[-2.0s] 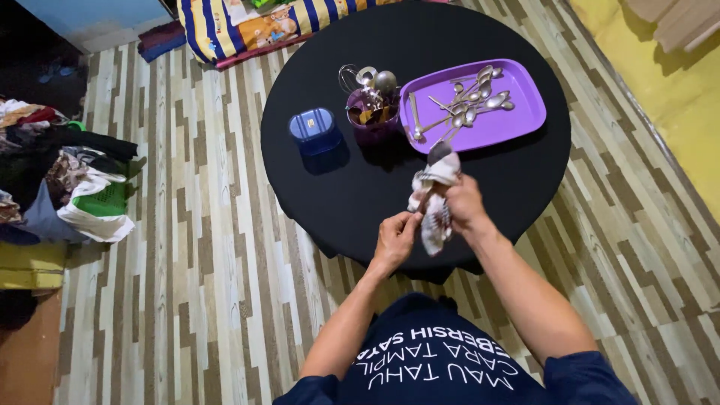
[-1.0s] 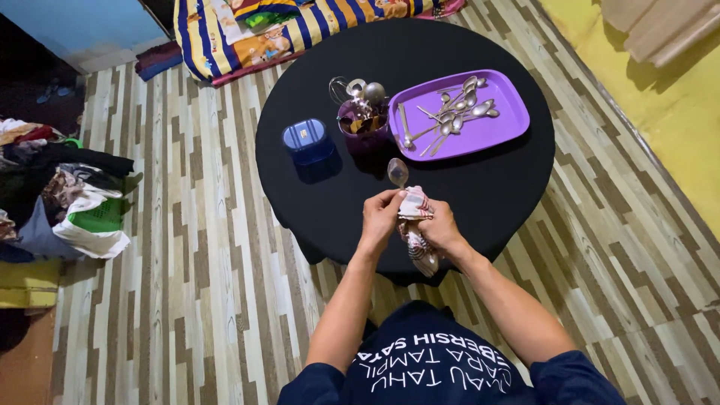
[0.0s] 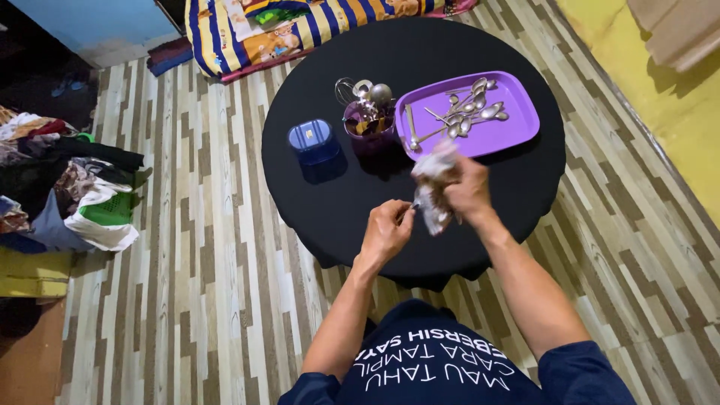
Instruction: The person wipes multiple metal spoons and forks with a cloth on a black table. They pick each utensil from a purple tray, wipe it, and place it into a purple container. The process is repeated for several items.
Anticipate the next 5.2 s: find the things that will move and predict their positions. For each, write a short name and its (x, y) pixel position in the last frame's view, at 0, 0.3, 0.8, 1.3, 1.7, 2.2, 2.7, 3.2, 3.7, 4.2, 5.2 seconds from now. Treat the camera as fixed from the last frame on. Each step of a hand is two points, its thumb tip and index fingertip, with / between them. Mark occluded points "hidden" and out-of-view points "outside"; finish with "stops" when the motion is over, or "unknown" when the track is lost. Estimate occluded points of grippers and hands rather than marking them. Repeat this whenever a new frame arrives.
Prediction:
checkered cloth: (434, 185) (423, 193) (448, 177) (436, 189) (427, 200) (407, 217) (405, 224) (416, 231) (443, 233) (423, 201) (421, 204)
metal spoon: (417, 202) (415, 200) (410, 196) (410, 197) (410, 197) (410, 198) (411, 197) (410, 204) (399, 191) (397, 197) (393, 209)
left hand: (410, 211)/(413, 208) (406, 208)/(416, 209) (402, 207)/(414, 206) (406, 215)/(416, 217) (406, 225)/(413, 227) (390, 229)/(396, 231) (395, 227)/(401, 229) (409, 203)/(408, 199) (396, 189)/(401, 187) (412, 216)/(413, 214) (393, 211)/(398, 215)
right hand: (445, 183)/(437, 163) (422, 186)/(422, 184) (466, 148)/(444, 154) (435, 176)/(432, 173) (428, 196)/(428, 184) (402, 212)/(403, 203) (405, 224)/(405, 217) (412, 236)/(414, 231) (443, 235)/(440, 228) (421, 190)/(423, 192) (425, 202)/(427, 192)

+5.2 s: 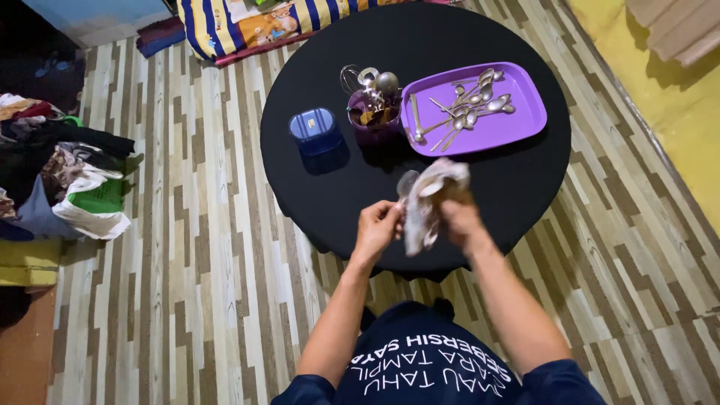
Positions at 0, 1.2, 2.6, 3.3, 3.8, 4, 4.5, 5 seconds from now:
checkered cloth: (429, 199) (419, 204) (413, 220) (420, 186) (413, 210) stops
metal spoon: (402, 205) (433, 179) (397, 181) (385, 202) (387, 203) (392, 203) (398, 179) (381, 95)
left hand: (402, 206)/(406, 210) (406, 221)/(407, 226) (399, 174)/(403, 175) (387, 203)/(386, 200) (387, 202)/(388, 200) (392, 205)/(392, 201) (401, 181)/(394, 177) (379, 107)/(380, 96)
right hand: (433, 198)/(435, 187) (411, 191)/(415, 185) (408, 221)/(407, 217) (416, 182)/(425, 177) (415, 201)/(426, 196) (419, 213)/(430, 193) (400, 177)/(401, 171) (393, 91)/(385, 85)

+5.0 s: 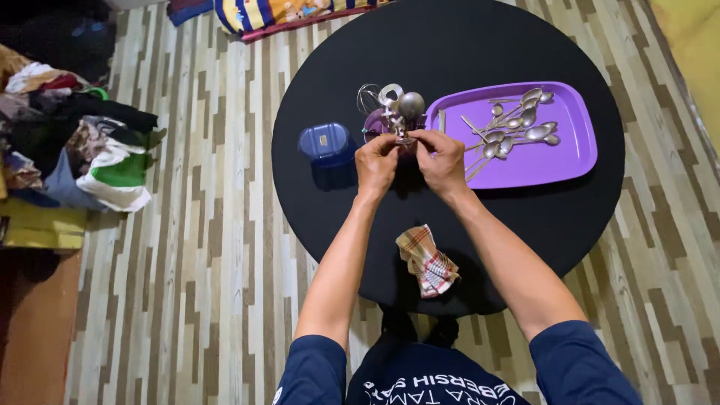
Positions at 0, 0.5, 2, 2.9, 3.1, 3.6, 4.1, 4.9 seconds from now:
metal spoon: (480, 160) (480, 160) (480, 160) (480, 160) (480, 160) (480, 160) (488, 165) (447, 163)
left hand: (399, 148)/(402, 137) (399, 152)/(403, 143) (459, 189)/(452, 164) (484, 182)/(474, 159) (479, 184)/(468, 164) (471, 178)/(468, 178) (469, 179)/(464, 178) (447, 173)/(447, 170)
right hand: (417, 140)/(408, 134) (415, 145)/(407, 138) (508, 190)/(520, 168) (503, 185)/(507, 160) (503, 183)/(505, 161) (492, 191)/(490, 180) (497, 176)/(494, 172) (445, 159)/(445, 161)

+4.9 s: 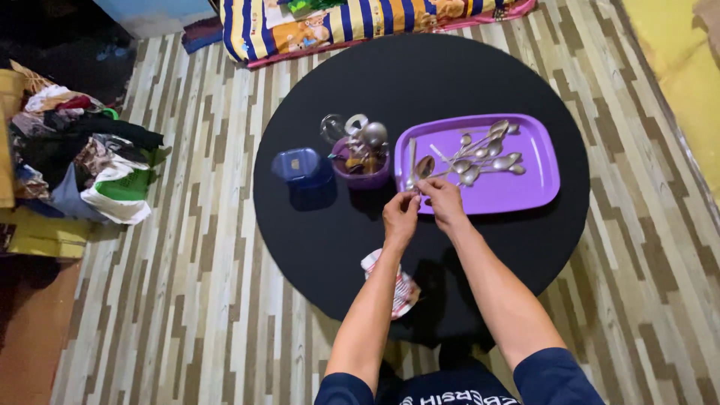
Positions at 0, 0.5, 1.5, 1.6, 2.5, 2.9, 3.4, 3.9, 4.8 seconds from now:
checkered cloth: (401, 290) (401, 290) (408, 275) (414, 280) (394, 300) (385, 297) (381, 293) (383, 296) (385, 288)
metal spoon: (416, 187) (384, 223) (406, 263) (409, 268) (389, 309) (359, 299) (354, 300) (350, 301) (394, 271)
left hand: (417, 196)/(417, 193) (382, 232)/(382, 227) (404, 270)/(404, 266) (404, 272)/(405, 269) (388, 309)/(389, 305) (368, 303)/(372, 304) (368, 290)/(369, 290) (349, 295)/(352, 292) (375, 287)/(379, 284)
right hand: (418, 182)/(419, 184) (392, 218)/(388, 224) (408, 262)/(400, 260) (425, 260)/(411, 263) (405, 294)/(396, 291) (386, 290)/(381, 289) (377, 275)/(392, 256) (380, 293)/(379, 282) (379, 266)/(396, 255)

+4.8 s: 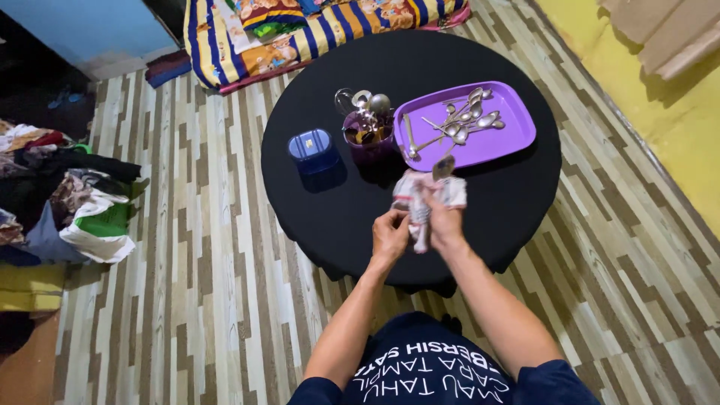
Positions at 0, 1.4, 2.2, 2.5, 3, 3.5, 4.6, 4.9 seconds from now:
checkered cloth: (425, 201) (407, 223) (426, 200) (416, 202) (436, 198) (428, 193) (424, 202) (436, 192)
metal spoon: (428, 191) (391, 197) hidden hidden (397, 202) hidden (427, 182) (429, 188)
left hand: (410, 217)/(412, 214) (393, 198)/(393, 192) (405, 211)/(408, 211) (393, 212)/(396, 212) (394, 207)/(396, 206) (405, 220)/(408, 220) (406, 213)/(413, 215) (412, 224)/(418, 229)
right hand: (415, 186)/(426, 179) (389, 223)/(392, 213) (404, 199)/(415, 186) (418, 198)/(418, 192) (440, 180)/(445, 172) (418, 182)/(430, 170) (400, 196)/(413, 181) (419, 180)/(432, 170)

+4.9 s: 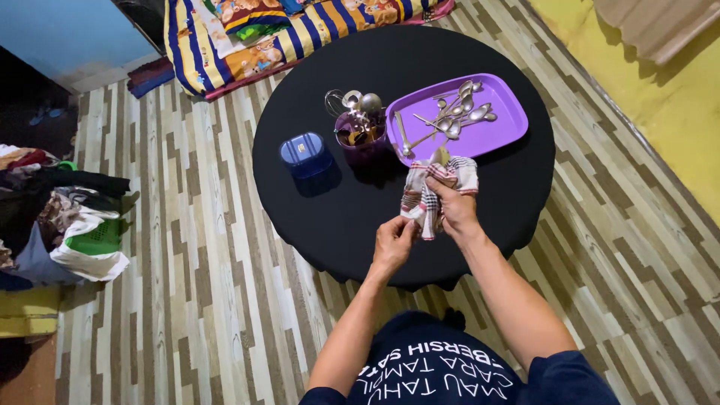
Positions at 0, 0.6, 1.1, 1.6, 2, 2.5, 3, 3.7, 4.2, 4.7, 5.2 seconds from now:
checkered cloth: (434, 189) (424, 207) (429, 212) (428, 209) (427, 214) (439, 199) (455, 177) (417, 218) (432, 181) (437, 167) (453, 177)
metal spoon: (426, 186) (425, 183) (434, 193) (430, 195) (429, 196) (437, 192) (441, 174) (398, 196) (400, 192) (403, 188) (405, 184)
left hand: (412, 223)/(418, 227) (408, 219)/(413, 226) (412, 225)/(414, 229) (413, 228)/(417, 230) (412, 228)/(414, 232) (418, 227)/(422, 230) (436, 210)/(442, 215) (401, 193)/(403, 190) (396, 201)/(403, 199) (410, 199)/(417, 200) (403, 191)/(406, 189)
right hand: (417, 179)/(428, 168) (401, 208)/(411, 196) (406, 210)/(416, 200) (410, 209)/(421, 194) (405, 209)/(416, 195) (426, 190)/(436, 180) (436, 176)/(442, 164) (403, 223)/(406, 210) (416, 183)/(427, 166) (414, 178)/(415, 162) (441, 166)/(444, 163)

